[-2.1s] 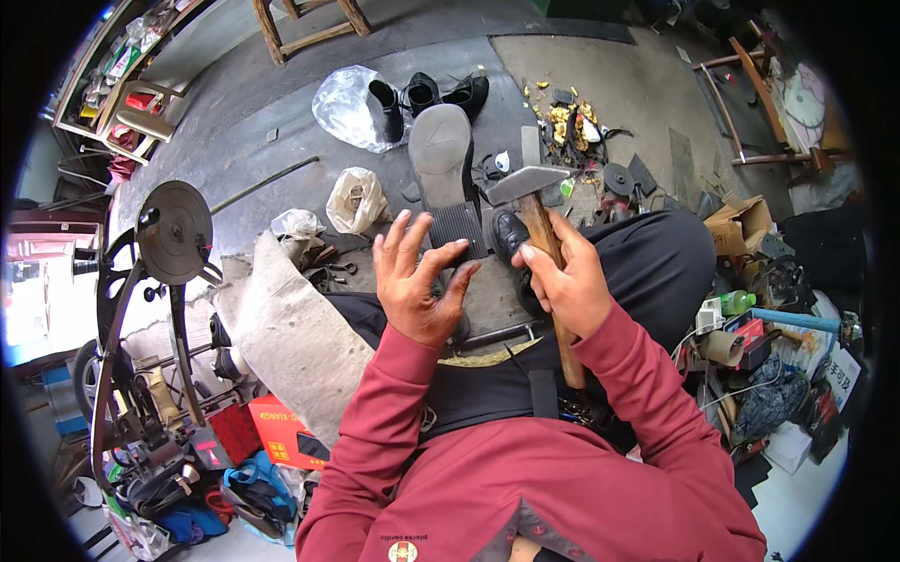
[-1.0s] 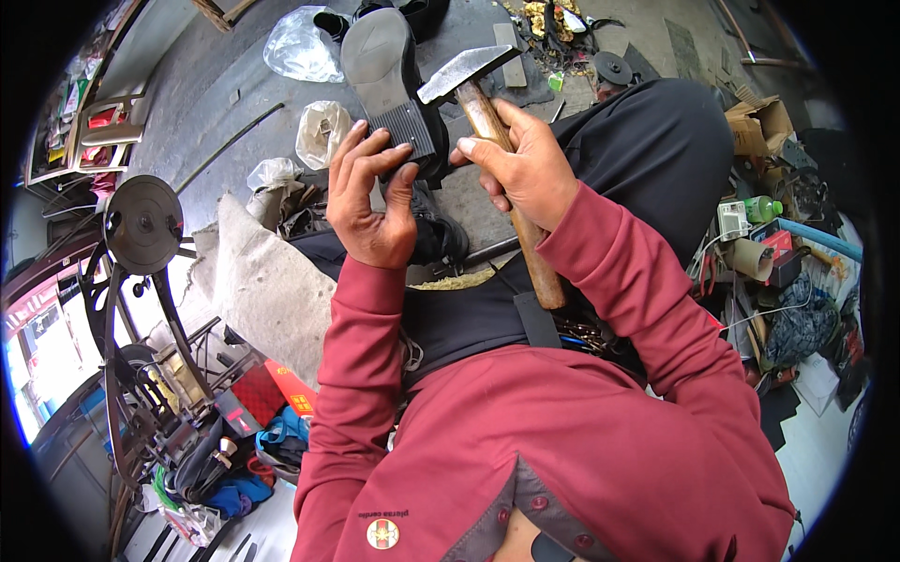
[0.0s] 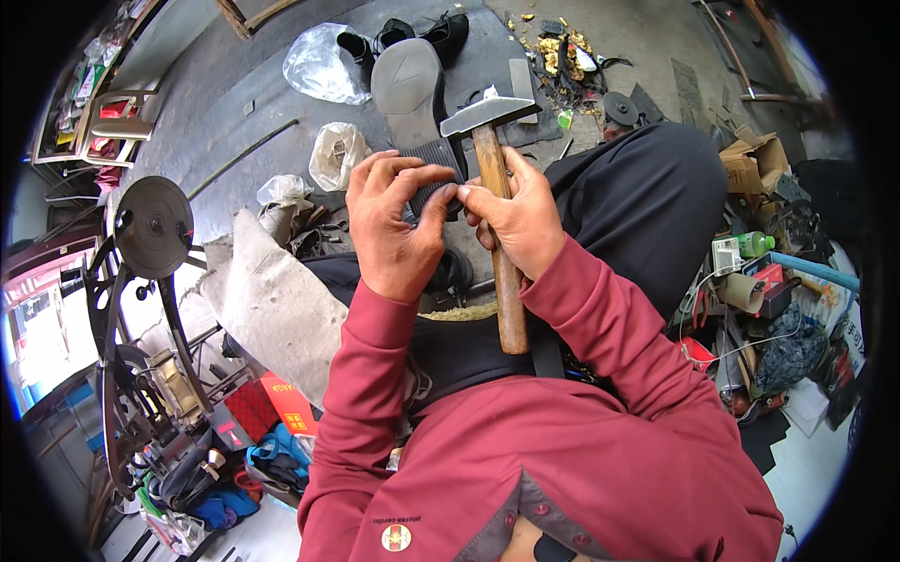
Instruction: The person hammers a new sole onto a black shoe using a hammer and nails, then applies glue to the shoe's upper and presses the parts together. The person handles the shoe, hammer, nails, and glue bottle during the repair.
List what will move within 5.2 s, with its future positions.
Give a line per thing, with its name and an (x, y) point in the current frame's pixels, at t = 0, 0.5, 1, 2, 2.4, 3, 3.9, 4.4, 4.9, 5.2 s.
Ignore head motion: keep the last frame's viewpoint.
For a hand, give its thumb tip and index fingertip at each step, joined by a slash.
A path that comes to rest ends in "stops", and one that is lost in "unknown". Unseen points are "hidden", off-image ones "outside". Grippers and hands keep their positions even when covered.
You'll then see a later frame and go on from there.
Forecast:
wooden-handled hammer: (496, 190) (491, 193) (491, 194) (487, 195) (487, 194) (535, 188) (531, 201) (541, 202) (521, 192) (521, 182)
small metal nail: (460, 184) (433, 176) (367, 211) (441, 198) (444, 199) (454, 196) (462, 190) (461, 186) hidden hidden
left hand: (442, 191)/(443, 175) (409, 184)/(407, 175) (367, 212)/(347, 195) (432, 205)/(429, 192) (434, 208)/(433, 195) (448, 209)/(446, 193) (455, 203)/(451, 186) (455, 202)/(451, 177) (459, 208)/(440, 160) (458, 210)/(440, 161)
right hand: (458, 188)/(476, 174) (451, 194)/(470, 177) (454, 194)/(472, 179) (450, 201)/(465, 174) (452, 202)/(467, 175) (534, 216)/(523, 152) (536, 247)/(520, 158) (543, 236)/(524, 158) (525, 233)/(503, 153) (531, 221)/(514, 141)

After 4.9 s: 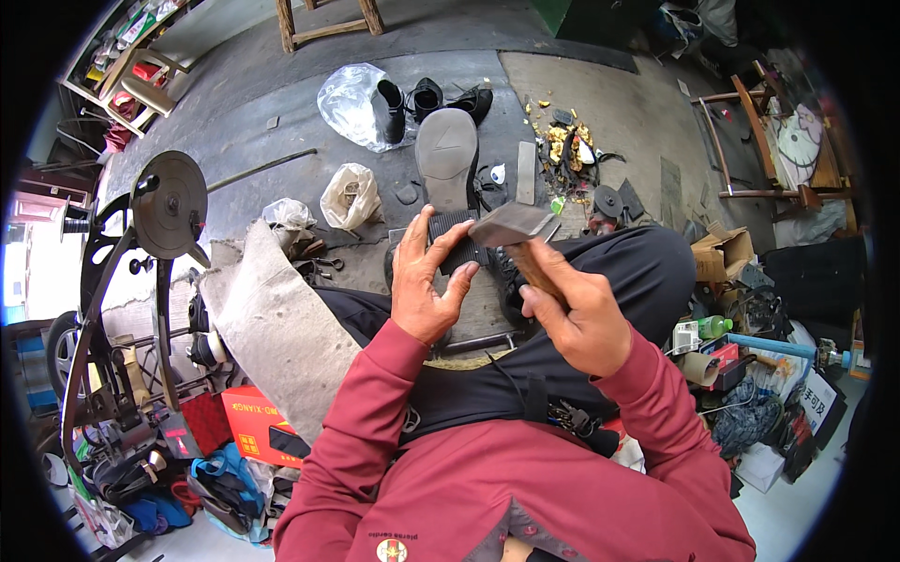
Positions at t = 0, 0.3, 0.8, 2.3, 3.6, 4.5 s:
wooden-handled hammer: (534, 263) (538, 255) (521, 272) (524, 215) (521, 202) (521, 199)
left hand: (469, 268)/(463, 224) (468, 270)/(462, 224) (475, 268)/(469, 222) (445, 235)/(447, 219) (448, 206)/(441, 202) (444, 213)/(443, 204)
right hand: (531, 296)/(526, 229) (540, 287)/(539, 221) (525, 288)/(518, 224) (489, 229)/(505, 178) (491, 210)/(509, 178) (488, 210)/(503, 172)

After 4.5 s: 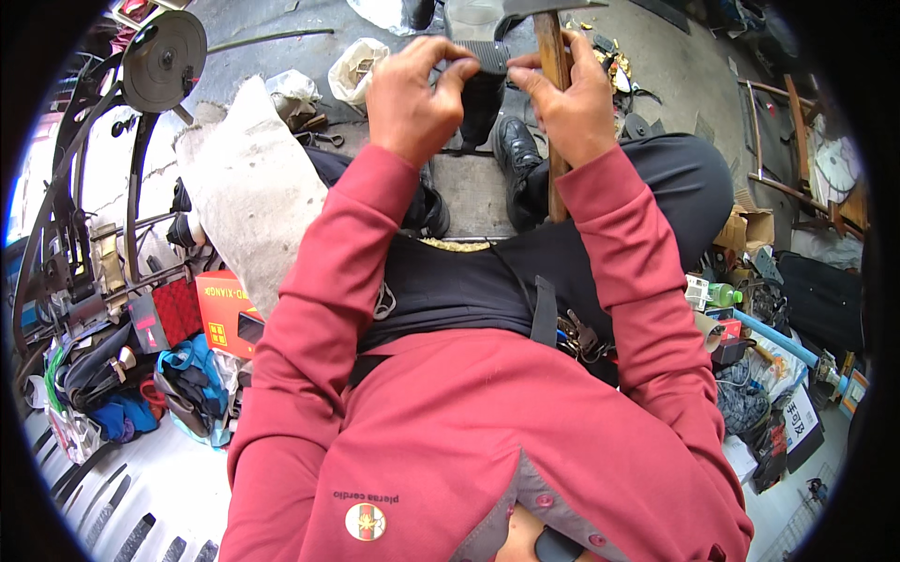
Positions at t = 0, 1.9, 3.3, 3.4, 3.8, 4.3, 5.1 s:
wooden-handled hammer: (554, 70) (554, 116) (541, 125) (545, 125) (550, 129) (580, 90) (545, 119)
left hand: (463, 64)/(464, 57) (514, 130)/(479, 56) (513, 129)/(476, 57) (513, 129)/(476, 56) (509, 128)/(473, 53) (509, 127)/(472, 52) (471, 143)/(442, 98)
right hand: (515, 73)/(537, 41) (552, 141)/(551, 65) (537, 141)/(546, 117) (537, 139)/(546, 118) (542, 142)/(554, 125) (565, 112)/(579, 99) (508, 101)/(523, 99)

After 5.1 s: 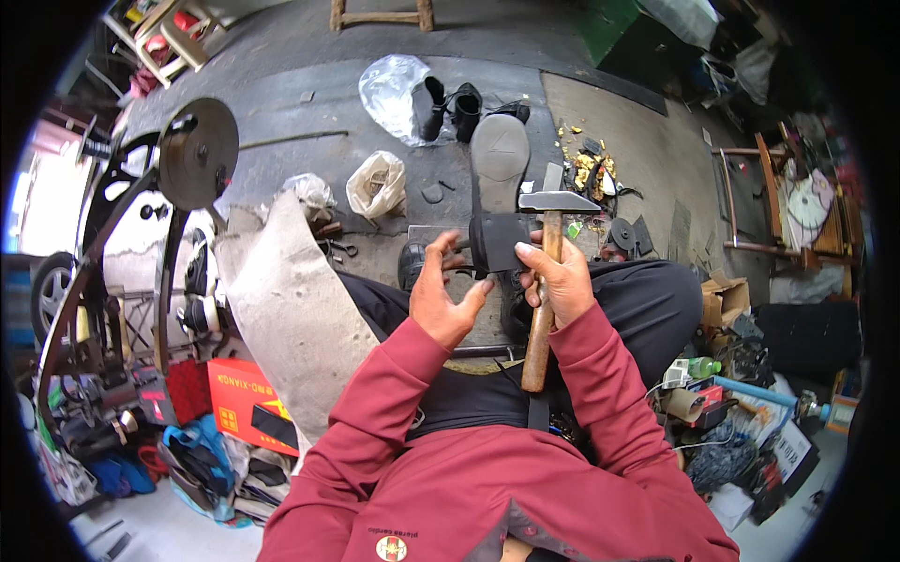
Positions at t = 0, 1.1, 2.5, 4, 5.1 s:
wooden-handled hammer: (550, 259) (563, 265) (542, 278) (548, 265) (547, 261)
left hand: (488, 282)/(464, 239) (522, 259)/(516, 287) (370, 201)/(366, 199) (369, 195)/(370, 198) (392, 156)/(399, 159)
right hand: (522, 246)/(532, 237) (541, 247)/(548, 245) (504, 300)/(518, 276) (522, 279)/(533, 270) (516, 259)/(528, 243)

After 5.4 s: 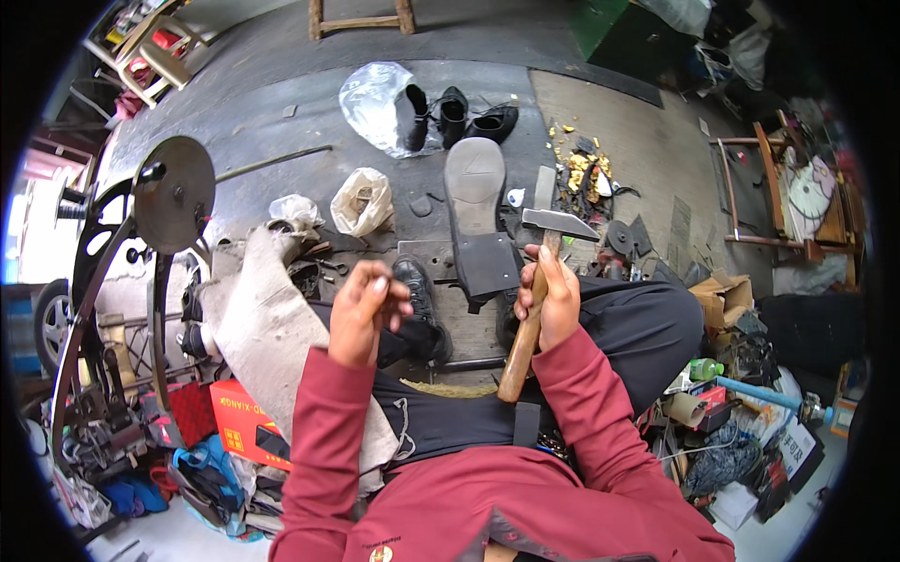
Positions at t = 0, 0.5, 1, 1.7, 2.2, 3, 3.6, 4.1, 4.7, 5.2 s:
small metal nail: (385, 278) (394, 288) (381, 280) (476, 345) (510, 307) (500, 246) (496, 271) (492, 285) stops
left hand: (381, 276)/(386, 272) (386, 293)/(398, 281) (377, 285)/(381, 273) (472, 350)/(472, 314) (467, 334)/(465, 312) (477, 256)/(476, 249) (486, 282)/(479, 312) (489, 299)/(473, 311) (492, 301)/(479, 307) (493, 301)/(480, 307)
right hand: (542, 253)/(530, 253) (541, 249)/(539, 254) (530, 259)/(530, 264) (493, 340)/(481, 331) (519, 303)/(515, 304) (513, 238)/(508, 240) (507, 267)/(509, 265) (500, 279)/(503, 278) stops

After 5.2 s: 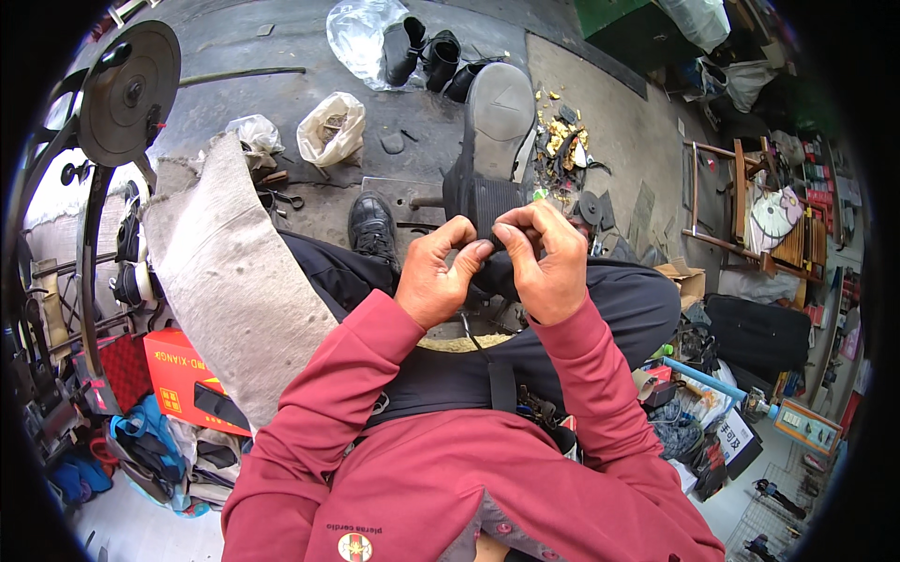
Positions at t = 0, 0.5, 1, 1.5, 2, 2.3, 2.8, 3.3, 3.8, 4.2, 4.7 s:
wooden-handled hammer: hidden hidden hidden (518, 218) (458, 238) (496, 238) (596, 231) (545, 268) (563, 268) (559, 265) (561, 224)
small metal nail: (494, 232) (485, 239) (476, 235) (466, 238) (458, 255) (459, 251) (467, 236) (475, 231) (480, 230) (477, 229) hidden
left hand: (486, 248)/(469, 254) (485, 249)/(462, 252) (477, 242)/(475, 229) (460, 247)/(460, 237) (454, 262)/(451, 248) (455, 258)/(453, 245) (463, 243)/(460, 235) (473, 234)/(470, 227) (473, 234)/(470, 228) (471, 236)/(467, 228) (475, 241)/(453, 194)
right hand: (505, 228)/(508, 227) (496, 234)/(497, 230) (481, 233)/(502, 219) (527, 193)/(525, 194) (467, 219)/(484, 225) (491, 219)/(488, 223) (582, 250)/(585, 218) (547, 308)/(550, 237) (559, 301)/(575, 231) (551, 308)/(553, 237) (522, 258)/(553, 206)

